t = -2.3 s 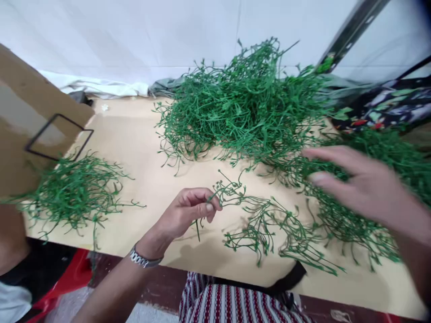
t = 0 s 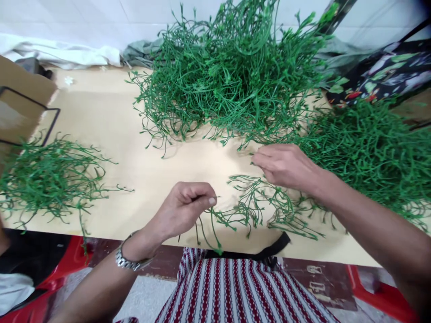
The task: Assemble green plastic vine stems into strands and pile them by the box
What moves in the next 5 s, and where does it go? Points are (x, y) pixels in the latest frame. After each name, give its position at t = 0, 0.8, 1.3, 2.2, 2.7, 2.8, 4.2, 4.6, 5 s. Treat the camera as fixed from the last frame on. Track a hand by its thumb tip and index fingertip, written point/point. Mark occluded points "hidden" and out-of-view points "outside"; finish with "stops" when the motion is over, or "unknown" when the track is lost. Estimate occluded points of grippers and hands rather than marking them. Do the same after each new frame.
green plastic vine strand: (210, 212) (227, 181) (226, 188) (223, 193) (224, 169) (227, 173) hidden (403, 135) hidden
left hand: (221, 195)/(218, 207) (227, 185)/(224, 186) (222, 191)/(225, 201) (227, 195)/(224, 201) (227, 167)/(222, 174) (229, 167)/(226, 171) unknown
right hand: (261, 165)/(254, 174) (226, 186)/(228, 192) (234, 188)/(230, 194) (237, 192)/(239, 199) (219, 173)/(216, 174) (210, 187)/(216, 172) unknown

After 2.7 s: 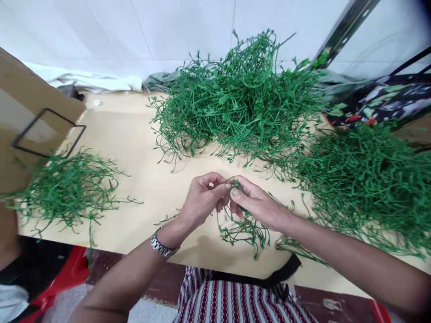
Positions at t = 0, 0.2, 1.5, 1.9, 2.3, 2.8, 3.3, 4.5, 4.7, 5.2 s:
green plastic vine strand: (232, 187) (234, 190) hidden (408, 157) hidden hidden hidden hidden hidden hidden
green plastic vine stem with buds: (245, 231) (245, 231) (245, 231) (245, 231) (245, 231) (262, 207) (246, 200) (230, 211) (226, 210) (225, 215)
green plastic vine sprigs: (291, 239) (291, 239) (291, 239) (291, 239) (291, 239) (313, 223) (279, 214) (266, 222) (261, 228) (258, 224)
right hand: (227, 191)/(223, 191) (218, 204)/(223, 189) unknown

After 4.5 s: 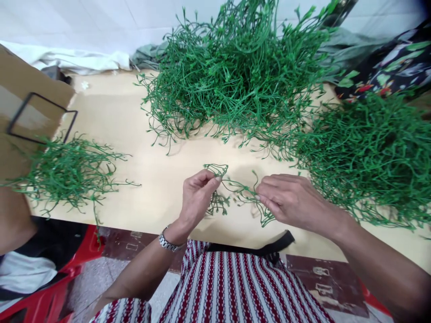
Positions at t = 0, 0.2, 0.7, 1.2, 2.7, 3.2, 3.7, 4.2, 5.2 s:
green plastic vine stem with buds: (218, 187) (218, 186) (220, 189) (218, 190) (222, 188) (230, 191) (231, 194) (235, 191) (240, 222)
green plastic vine sprigs: (255, 197) (252, 203) (250, 199) (249, 200) (256, 222) stops
left hand: (221, 179)/(219, 185) (216, 175)/(214, 177) (216, 181)/(213, 171) (214, 183)/(218, 182) (220, 187)/(225, 190) (232, 193)/(237, 197) (232, 191)/(235, 196) (235, 189)/(236, 194) (216, 227)/(218, 237)
right hand: (264, 195)/(264, 201) (263, 200)/(260, 208) (257, 197)/(257, 201) (257, 200)/(254, 205) (225, 192)/(222, 176) (230, 195)/(219, 182) (236, 193)/(222, 181) (242, 191)/(226, 176) (260, 230)/(261, 237)

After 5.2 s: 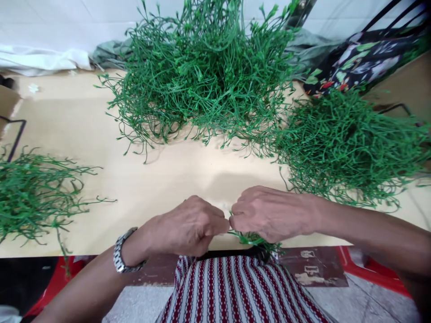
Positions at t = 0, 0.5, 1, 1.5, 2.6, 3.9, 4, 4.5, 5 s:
green plastic vine stem with buds: (230, 224) (195, 215) (213, 184) (218, 182) (222, 186) (232, 199) (233, 200) (230, 200) (230, 178)
green plastic vine sprigs: (255, 239) (255, 239) (221, 164) (218, 156) (216, 155) (230, 165) stops
left hand: (202, 240)/(205, 252) (213, 192)/(212, 199) (212, 169)/(205, 169) (218, 168)/(206, 170) (223, 171)/(210, 175) (232, 181)/(221, 181) (234, 182)/(223, 185) (237, 185)/(223, 186) (230, 167)/(219, 170)
right hand: (248, 234)/(249, 242) (330, 102)/(324, 113) (220, 187)/(215, 180) (218, 187)/(219, 185) (220, 189)/(224, 182) (229, 200)/(222, 205) (230, 201)/(223, 206) (233, 203)/(227, 206) (232, 175)/(237, 181)

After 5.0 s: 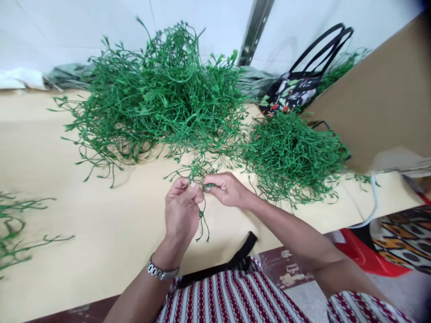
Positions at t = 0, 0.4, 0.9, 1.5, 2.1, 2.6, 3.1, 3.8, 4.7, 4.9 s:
green plastic vine stem with buds: (203, 194) (205, 198) (191, 202) (196, 204) (210, 197) (209, 192) (206, 196) (202, 203) (210, 204) (212, 208)
left hand: (201, 184)/(191, 188) (195, 184)/(183, 190) (176, 175)/(166, 187) (168, 170)/(166, 184) (190, 200)/(199, 197) (191, 196)/(197, 191) (196, 200)/(202, 194) (202, 198)/(198, 195) (208, 210)/(207, 207) (212, 212)/(203, 224)
right hand: (206, 190)/(211, 196) (205, 188)/(206, 192) (222, 178)/(222, 185) (200, 208)/(191, 200) (208, 197)/(204, 199) (203, 195)/(208, 200) (203, 205)/(202, 205) (212, 211)/(203, 217) (206, 210)/(206, 205) (210, 210)/(214, 211)

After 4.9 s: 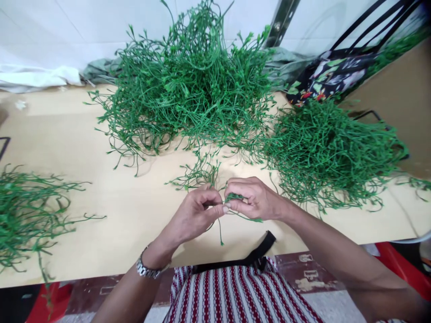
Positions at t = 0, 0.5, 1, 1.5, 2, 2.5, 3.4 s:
green plastic vine stem with buds: (229, 203) (222, 215) (229, 189) (232, 194) (232, 192) (230, 195) (234, 194)
left hand: (228, 207)/(219, 218) (221, 212)/(208, 227) (224, 195)/(225, 190) (228, 199)/(219, 190) (223, 192)/(222, 198) (224, 194)/(223, 199) (222, 196)/(231, 199)
right hand: (227, 204)/(230, 206) (255, 185)/(257, 190) (226, 186)/(219, 185) (222, 216)/(216, 179) (224, 197)/(225, 173) (221, 202)/(215, 188) (223, 210)/(220, 196)

